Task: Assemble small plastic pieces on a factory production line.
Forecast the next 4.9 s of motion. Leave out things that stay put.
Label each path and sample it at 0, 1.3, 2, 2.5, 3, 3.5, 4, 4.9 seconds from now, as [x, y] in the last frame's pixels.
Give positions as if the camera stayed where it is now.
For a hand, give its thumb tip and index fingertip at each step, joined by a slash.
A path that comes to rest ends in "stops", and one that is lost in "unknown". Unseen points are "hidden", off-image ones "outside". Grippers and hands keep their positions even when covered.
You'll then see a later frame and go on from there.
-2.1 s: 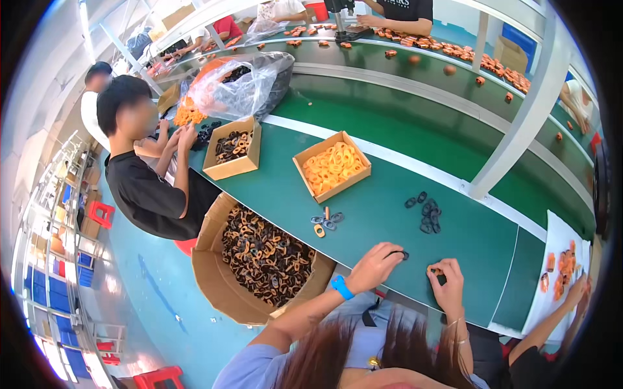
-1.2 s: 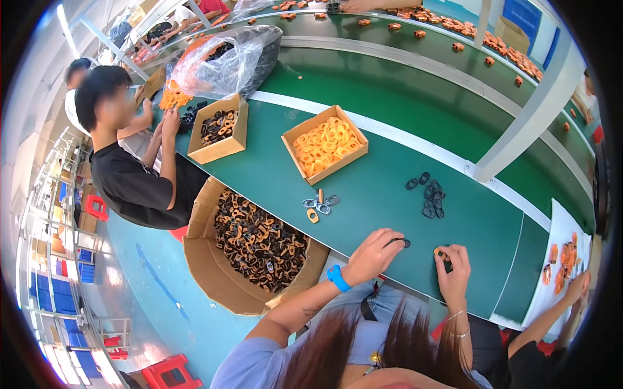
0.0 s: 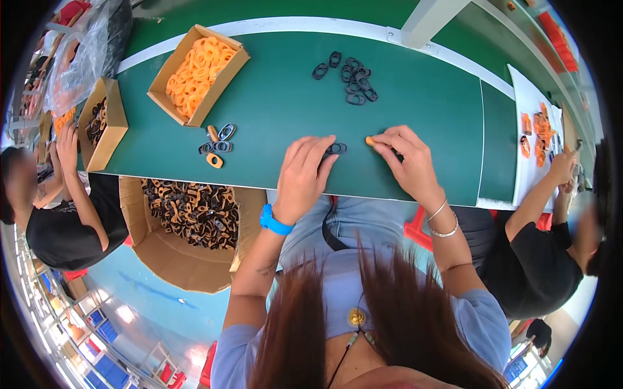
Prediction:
black oval plastic piece: [336, 149] [348, 152] [347, 154] [262, 150] stops
orange oval plastic piece: [371, 141] [350, 150] hidden hidden hidden hidden hidden hidden
black oval plastic piece: hidden hidden hidden [339, 114] [326, 157] stops
left hand: [332, 156]/[331, 139] [341, 162]/[338, 150] [350, 161]/[348, 143] [255, 158]/[244, 140] [330, 164]/[315, 139] [301, 152]/[292, 136] [224, 68]/[228, 43] [172, 48]/[170, 42]
right hand: [378, 147]/[377, 137] [358, 159]/[360, 148] [360, 151]/[360, 140] [355, 120]/[356, 108] [332, 90]/[326, 80] [344, 120]/[339, 102] [339, 143]/[337, 123] [334, 162]/[329, 148]

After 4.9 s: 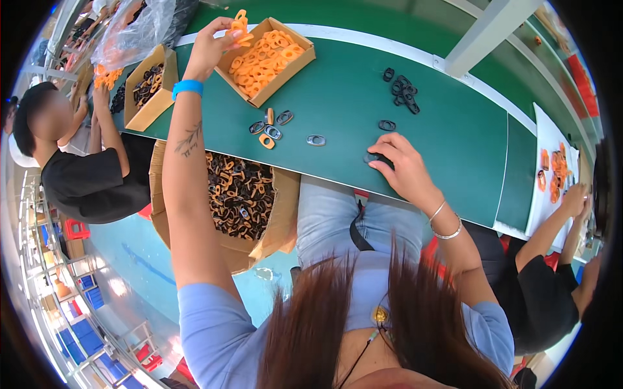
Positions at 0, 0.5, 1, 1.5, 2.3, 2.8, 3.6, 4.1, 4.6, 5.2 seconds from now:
black oval plastic piece: [372, 158] [402, 155] [402, 155] [403, 155] [408, 168] [405, 174] [376, 168] [374, 166] [369, 175] [281, 132]
handful of orange oval pieces: [239, 28] [380, 135] [373, 132] stops
orange oval plastic piece: hidden hidden [359, 150] [359, 150] [374, 166] [376, 166] hidden hidden hidden hidden
left hand: [242, 32]/[240, 27] [374, 145]/[379, 137] [345, 107]/[346, 93] [343, 102]/[339, 92] [372, 174]/[372, 159] [369, 175]/[370, 159] [365, 181]/[365, 165] [365, 179]/[364, 164] [367, 176]/[369, 165] [283, 137]/[278, 127]
right hand: [374, 165]/[371, 152] [402, 163]/[406, 150] [394, 140]/[395, 127] [406, 146]/[405, 131] [406, 167]/[409, 156] [406, 186]/[406, 167] [378, 179]/[378, 161] [378, 175]/[378, 159] [374, 179]/[376, 167] [313, 163]/[313, 119]

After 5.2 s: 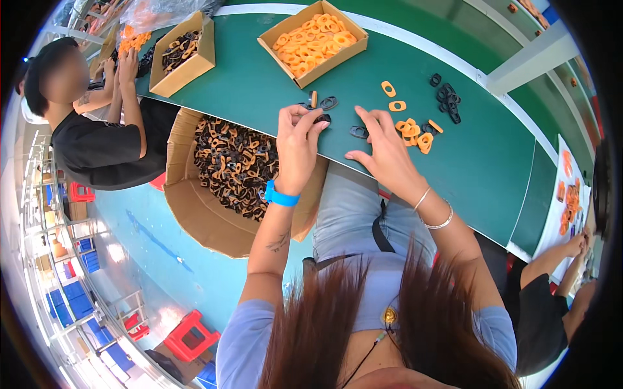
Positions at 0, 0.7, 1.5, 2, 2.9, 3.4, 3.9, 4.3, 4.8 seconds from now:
bunch of assembled black and orange pieces: [316, 104] [260, 146] hidden hidden hidden hidden hidden hidden hidden
orange oval plastic piece: [397, 106] [397, 106] [393, 104] [407, 171] [409, 172] hidden hidden hidden hidden
black oval plastic piece: hidden hidden [448, 105] [448, 164] [431, 174] [408, 170] stops
left hand: [323, 124]/[319, 113] [262, 161]/[249, 131] [384, 109]/[388, 97] [400, 178]/[406, 166] [381, 156]/[387, 147] [391, 179]/[396, 170] stops
right hand: [350, 155]/[358, 110] [270, 165]/[254, 132] [440, 110]/[448, 99] [446, 172]/[451, 160] [430, 177]/[434, 165] [407, 179]/[411, 166] [404, 183]/[409, 167] stops

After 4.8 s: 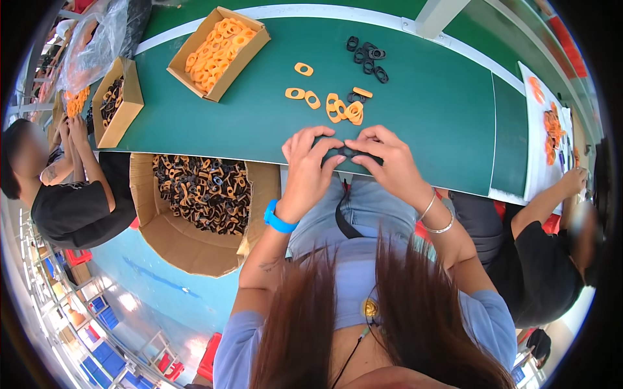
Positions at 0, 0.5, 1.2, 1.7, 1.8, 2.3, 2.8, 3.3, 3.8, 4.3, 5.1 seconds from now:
black oval plastic piece: [346, 152] [349, 158] [273, 140] [259, 132] [257, 130] [245, 123] stops
orange oval plastic piece: hidden hidden hidden hidden hidden [381, 108] [385, 145] [350, 146] [350, 146] hidden hidden
orange oval plastic piece: hidden hidden hidden hidden hidden [355, 115] [355, 115] [360, 108] [379, 146] [379, 146] [369, 147]
orange oval plastic piece: [312, 99] [312, 99] [312, 99] [312, 99] [312, 99] [312, 99] [313, 101] [311, 112] [311, 116] stops
black oval plastic piece: hidden hidden hidden hidden hidden hidden [381, 75] [381, 75] [381, 75] [412, 132] [378, 147]
left hand: [339, 159]/[339, 146] [343, 163]/[341, 151] [278, 143]/[279, 131] [262, 127]/[259, 117] [259, 124]/[253, 117] [259, 128]/[247, 118] [304, 109]/[310, 89] [309, 120]/[303, 108] [336, 139]/[331, 121] [358, 144]/[355, 132] [360, 164]/[357, 150]
right hand: [354, 162]/[351, 146] [355, 160]/[354, 151] [361, 109]/[362, 103] [351, 116]/[351, 108] [353, 112]/[353, 107] [386, 99]/[384, 98] [378, 150]/[378, 138] [361, 119]/[366, 112] [386, 98]/[392, 92] [416, 130]/[415, 125] [383, 154]/[381, 141]

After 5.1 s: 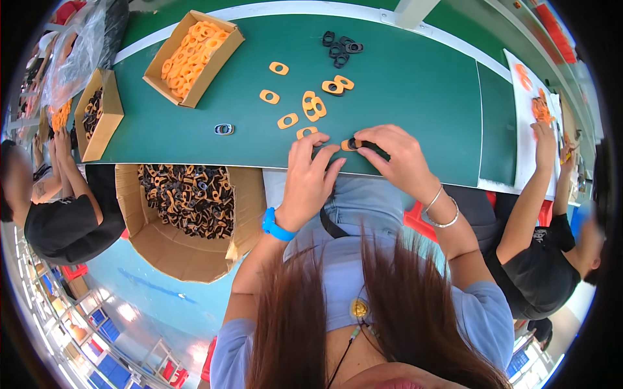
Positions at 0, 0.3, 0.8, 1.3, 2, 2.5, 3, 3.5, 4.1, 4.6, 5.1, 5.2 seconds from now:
black oval plastic piece: hidden hidden hidden hidden hidden hidden hidden hidden [336, 103] [338, 104] [359, 123] [360, 122]
black oval plastic piece: [224, 128] [224, 128] [224, 128] [224, 128] [205, 129] stops
black oval plastic piece: [357, 144] [347, 146] [347, 148] [353, 149] [246, 107] [239, 124] stops
orange oval plastic piece: [307, 132] [307, 132] [307, 132] [307, 132] [307, 132] [307, 132] [307, 132] [314, 132] [324, 133] [301, 140] [308, 145] [308, 145]
bunch of black oval pieces: [344, 51] [344, 51] [344, 51] [344, 51] [344, 51] [345, 54] [347, 57] [401, 105] [411, 105] stops
left hand: [341, 162]/[336, 148] [341, 163]/[337, 149] [342, 163]/[336, 148] [343, 161]/[351, 142] [205, 138]/[204, 131] [211, 121]/[205, 114] [311, 140]/[304, 124] [328, 95]/[332, 82] [320, 136]/[321, 129] [296, 138]/[294, 130] [303, 154]/[302, 139] [305, 154]/[303, 139]
right hand: [364, 151]/[361, 137] [355, 154]/[353, 143] [357, 154]/[356, 144] [363, 120]/[353, 109] [246, 120]/[243, 106] [292, 44]/[288, 39] [352, 66]/[347, 55] [407, 109]/[407, 98] [351, 114]/[350, 100] [339, 114]/[340, 99] [368, 117]/[372, 105] [362, 126]/[365, 110]

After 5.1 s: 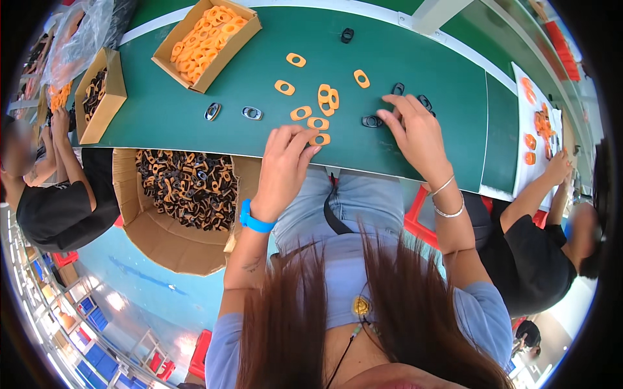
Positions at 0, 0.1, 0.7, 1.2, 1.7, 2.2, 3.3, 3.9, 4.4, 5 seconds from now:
black oval plastic piece: [371, 122] [372, 121] [324, 139] [326, 139] [308, 145] [248, 135] hidden hidden hidden hidden
black oval plastic piece: hidden hidden [410, 107] [410, 107] [410, 106] [382, 123] [357, 125] [317, 118] [313, 117] hidden
left hand: [314, 148]/[315, 133] [316, 149]/[315, 133] [321, 156]/[312, 140] [322, 157]/[313, 135] [310, 148]/[309, 137] [268, 135]/[265, 125] [267, 136]/[261, 125] [258, 140]/[258, 124] [253, 130]/[248, 110] [266, 137]/[266, 128]
right hand: [381, 116]/[385, 105] [374, 124]/[378, 109] [329, 149]/[326, 134] [333, 148]/[328, 130] [412, 112]/[409, 102] [382, 130]/[381, 115] [368, 121]/[365, 113] [321, 127]/[326, 111] [321, 126]/[324, 109] [393, 94]/[399, 80]

